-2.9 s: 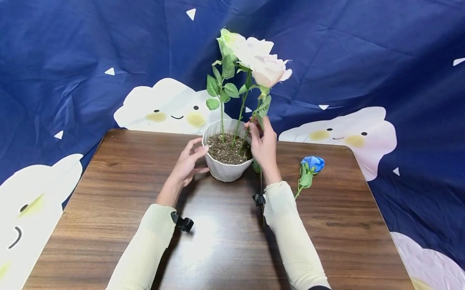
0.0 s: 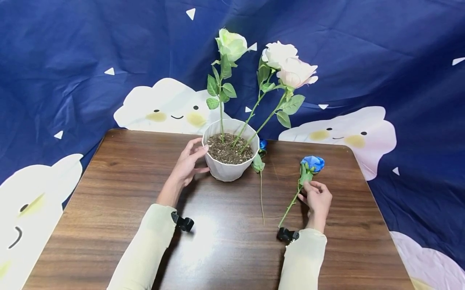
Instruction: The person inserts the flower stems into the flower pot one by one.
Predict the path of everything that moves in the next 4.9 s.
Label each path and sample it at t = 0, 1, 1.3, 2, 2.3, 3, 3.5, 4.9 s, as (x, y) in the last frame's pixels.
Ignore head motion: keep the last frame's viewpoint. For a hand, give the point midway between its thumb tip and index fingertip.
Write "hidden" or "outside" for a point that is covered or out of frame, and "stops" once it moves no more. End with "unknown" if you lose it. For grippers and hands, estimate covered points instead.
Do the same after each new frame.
bright blue rose with green stem: (302, 186) (301, 186) (302, 185) (308, 170) (314, 162) (312, 146) (312, 136) (275, 116)
right hand: (311, 182) (302, 193) (303, 189) (306, 174) (311, 165) (307, 149) (302, 140) (261, 126)

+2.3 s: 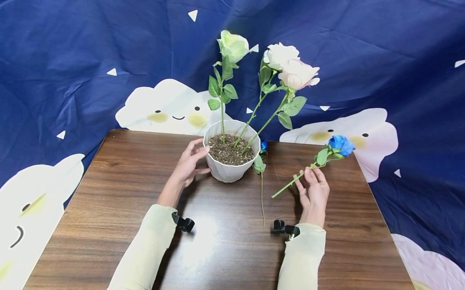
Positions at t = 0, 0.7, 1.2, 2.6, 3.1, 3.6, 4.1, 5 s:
bright blue rose with green stem: (315, 164) (313, 147) (314, 138) (276, 117) (249, 108) (232, 108) (230, 109) (227, 111)
right hand: (313, 167) (308, 151) (303, 141) (262, 127) (244, 123) (235, 122) (231, 124) (226, 126)

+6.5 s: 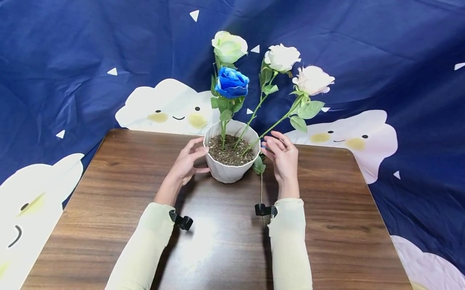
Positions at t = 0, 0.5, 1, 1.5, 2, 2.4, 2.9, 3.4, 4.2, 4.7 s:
dark blue rose with brownish stem: (262, 173) (262, 173) (262, 173) (265, 176) (265, 176) (273, 170) (297, 160) (306, 155) (330, 140) (332, 130)
right hand: (275, 136) (283, 156) (273, 171) (267, 176) (262, 181) (269, 177) (281, 166) (286, 160) (303, 144) (303, 136)

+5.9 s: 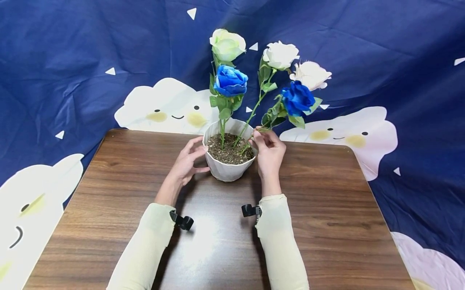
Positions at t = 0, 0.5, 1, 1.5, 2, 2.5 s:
dark blue rose with brownish stem: (274, 119) (259, 110) (253, 109) (249, 110) stops
right hand: (260, 130) (251, 124) (247, 123) (245, 126) stops

